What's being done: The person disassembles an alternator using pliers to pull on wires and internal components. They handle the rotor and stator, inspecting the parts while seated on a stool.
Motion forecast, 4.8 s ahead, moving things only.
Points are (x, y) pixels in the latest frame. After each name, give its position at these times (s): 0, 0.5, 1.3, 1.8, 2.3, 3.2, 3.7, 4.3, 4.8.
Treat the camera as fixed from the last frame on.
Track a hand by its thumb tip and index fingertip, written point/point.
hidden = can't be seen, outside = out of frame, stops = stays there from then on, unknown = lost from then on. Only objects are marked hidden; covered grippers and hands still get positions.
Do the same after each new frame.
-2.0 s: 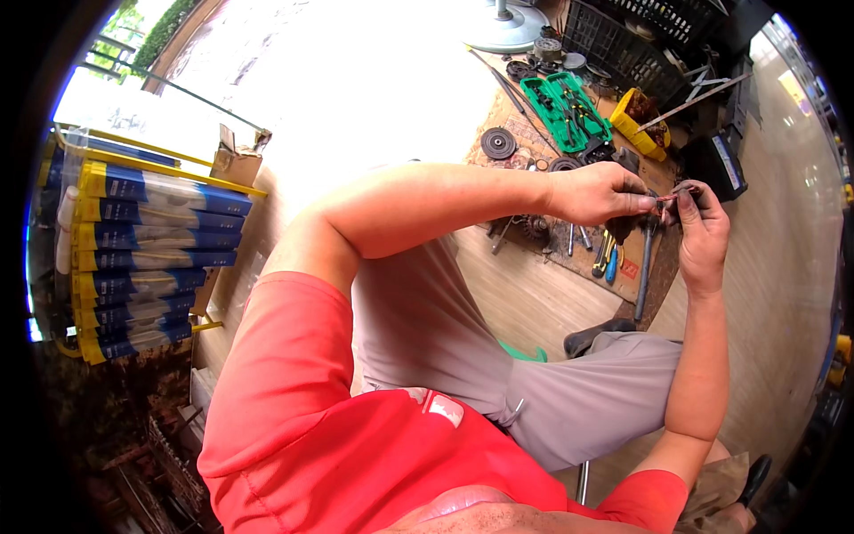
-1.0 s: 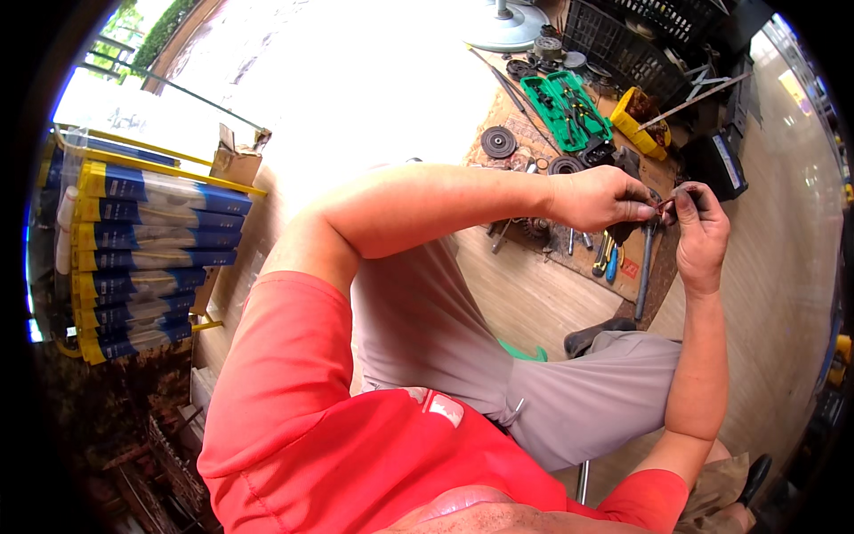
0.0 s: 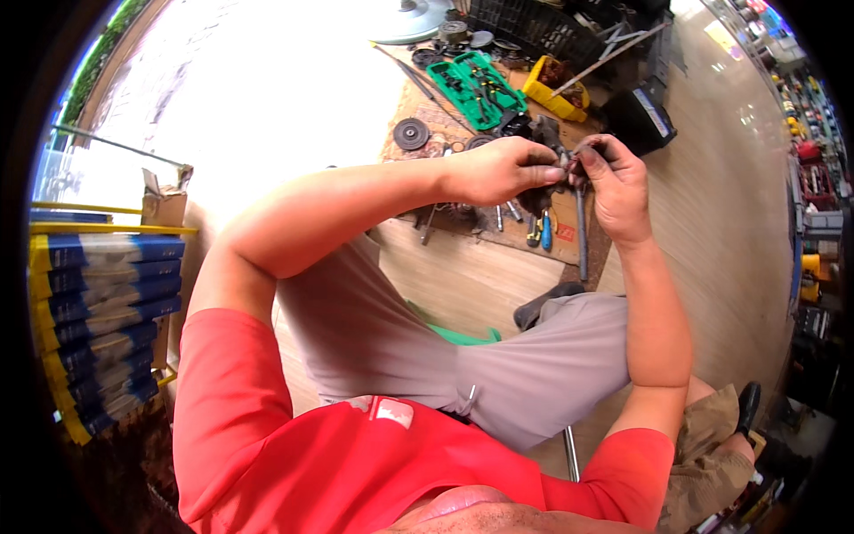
left hand: (561, 176)/(555, 184) (562, 156)/(559, 177) (563, 169)/(559, 192) (561, 176)/(558, 179) (557, 169)/(546, 175) (550, 187)/(542, 178) (550, 188)/(544, 179) (544, 179)/(539, 173) (544, 184)/(538, 177)
right hand: (581, 151)/(574, 153) (594, 139)/(575, 142) (586, 146)/(578, 149) (596, 135)/(588, 141) (576, 142)/(570, 146) (570, 150)/(569, 152) (574, 151)/(570, 156) (582, 147)/(574, 150) (587, 146)/(577, 160)

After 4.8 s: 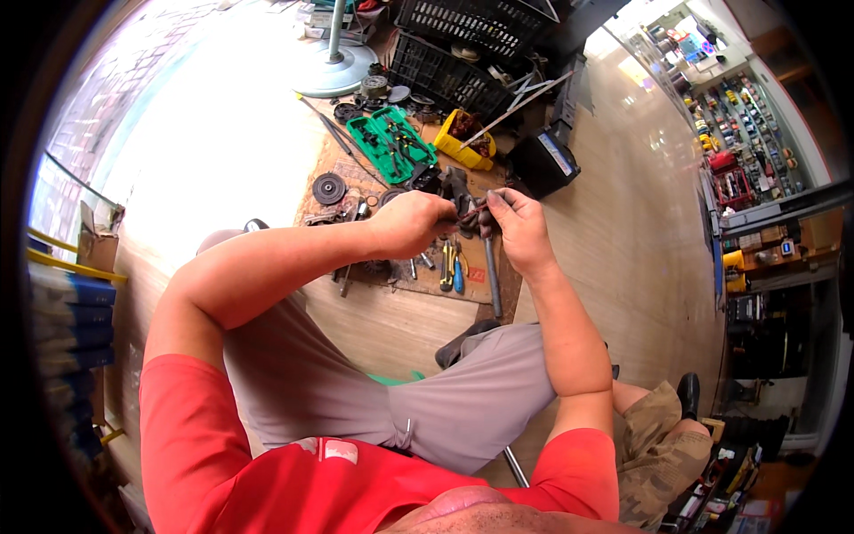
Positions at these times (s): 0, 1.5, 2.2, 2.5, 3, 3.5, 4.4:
small bundle of copper wire: (472, 210) (470, 207) (462, 214) (459, 215) (460, 216) (459, 214) (518, 221)
left hand: (452, 231)/(447, 225) (452, 226)/(439, 224) (446, 229)/(431, 226) (444, 230)/(430, 226) (452, 226)/(442, 220) (450, 225)/(440, 220) (406, 258)/(403, 235)
right hand: (490, 194)/(481, 207) (460, 216)/(476, 192) (478, 204)/(476, 205) (475, 205)/(475, 206) (469, 210)/(470, 209) (469, 214)/(471, 211) (513, 223)/(516, 220)

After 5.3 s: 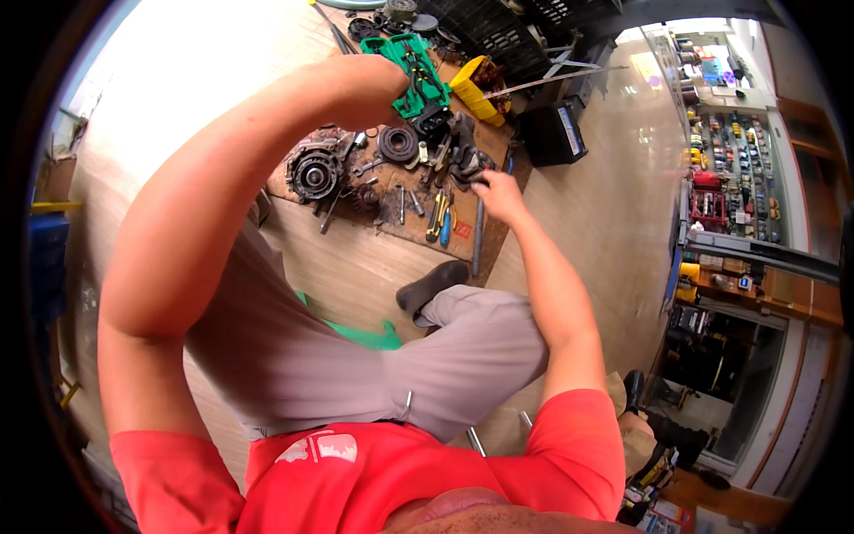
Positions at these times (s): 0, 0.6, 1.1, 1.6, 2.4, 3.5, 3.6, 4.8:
small bundle of copper wire: (478, 178) (501, 74) hidden hidden hidden hidden hidden hidden
rotor with copper windings: (366, 200) (366, 200) (366, 200) (366, 200) (368, 202) (442, 186) (473, 191) (486, 167)
left hand: (394, 125)/(386, 101) (356, 146)/(366, 114) (341, 133)/(361, 96) (391, 107)/(389, 82) (375, 107)/(369, 98) (412, 112)/(407, 90) (442, 123)/(431, 102) (425, 148)/(447, 155)
right hand: (474, 188)/(476, 182) (497, 76)/(500, 73) (473, 75)/(479, 73) (409, 195)/(411, 195) (369, 215)/(385, 211) (423, 215)/(457, 155) (445, 220)/(491, 156) (478, 191)/(497, 160)

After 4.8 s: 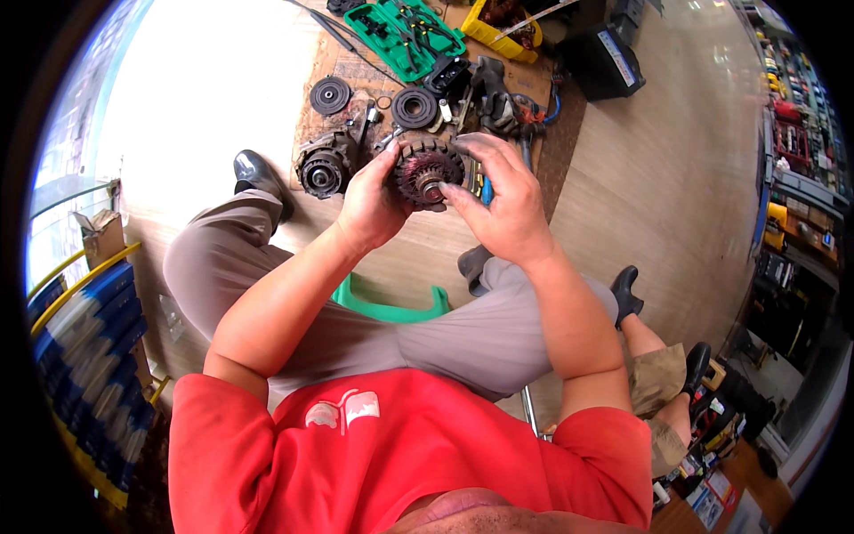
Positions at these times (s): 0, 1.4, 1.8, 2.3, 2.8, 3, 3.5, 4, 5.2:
rotor with copper windings: (428, 175) (434, 169) (431, 172) (427, 185) (427, 187) (424, 187) (406, 179) (403, 185) (414, 191)
left hand: (393, 142)/(426, 139) (423, 169)/(429, 145) (419, 165)/(428, 151) (390, 146)/(428, 151) (390, 146)/(431, 146) (393, 143)/(434, 144) (395, 131)/(421, 138) (368, 126)/(419, 129) (411, 143)/(423, 150)
right hand: (450, 188)/(465, 146) (448, 193)/(453, 186) (456, 188)/(462, 181) (472, 177)/(463, 149) (437, 217)/(440, 141) (438, 215)/(444, 136) (455, 172)/(434, 152) (466, 145)/(418, 164) (449, 153)/(432, 173)

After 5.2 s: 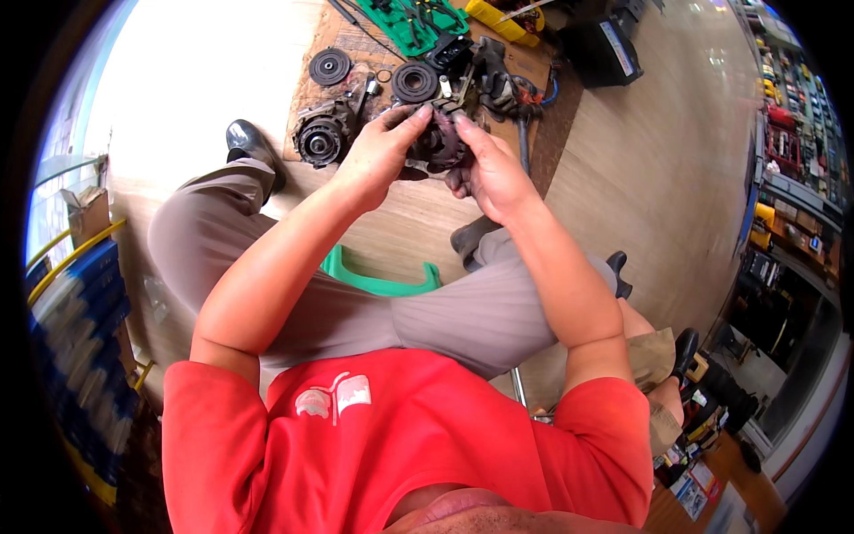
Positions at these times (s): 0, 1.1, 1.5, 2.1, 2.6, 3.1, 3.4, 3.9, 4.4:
rotor with copper windings: (436, 140) (422, 126) (421, 127) (412, 129) (413, 132) (399, 131) (388, 128) (384, 125) (386, 120)
left hand: (424, 105)/(431, 115) (390, 91)/(436, 95) (389, 98)/(427, 94) (382, 99)/(418, 102) (387, 103)/(426, 108) (367, 103)/(410, 104) (356, 99)/(408, 106) (350, 97)/(402, 103) (353, 96)/(403, 97)
right hand: (461, 117)/(440, 138) (449, 164)/(464, 121) (450, 160)/(464, 117) (441, 161)/(452, 119) (492, 109)/(511, 91) (470, 158)/(487, 159) (462, 155)/(485, 147) stops

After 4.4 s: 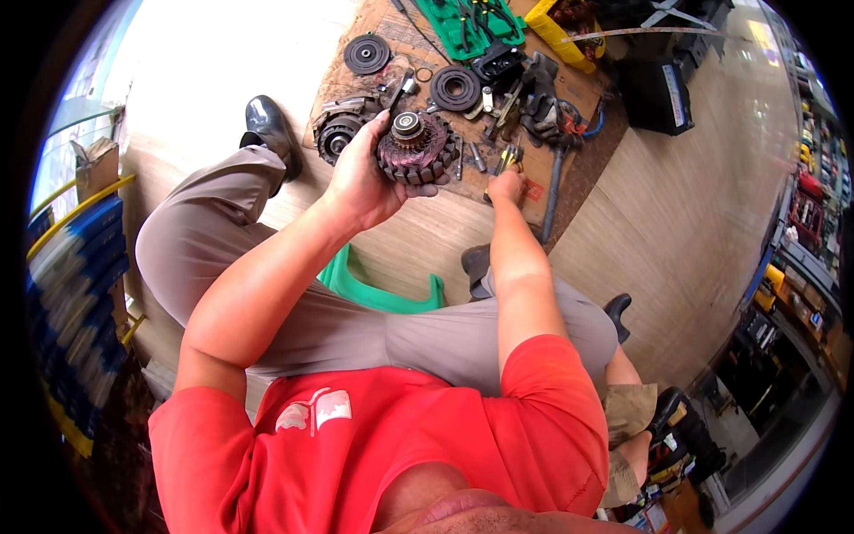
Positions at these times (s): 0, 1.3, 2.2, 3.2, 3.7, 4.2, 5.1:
rotor with copper windings: (416, 146) (432, 155) (397, 137) (399, 144) (418, 162) stops
yellow-handled cutting pliers: (510, 160) (536, 139) (432, 223) (434, 225) (489, 199) (454, 230) (443, 231)
left hand: (383, 110)/(440, 122) (403, 117)/(453, 131) (357, 97)/(398, 92) (363, 105)/(407, 105) (391, 118)/(435, 128) (391, 118)/(429, 126) (386, 120)/(415, 115)
right hand: (489, 175)/(514, 167) (538, 128)/(535, 130) (437, 227)/(416, 227) (434, 229)/(417, 227) (471, 224)/(483, 205) (456, 232)/(438, 237) (450, 227)/(422, 237)

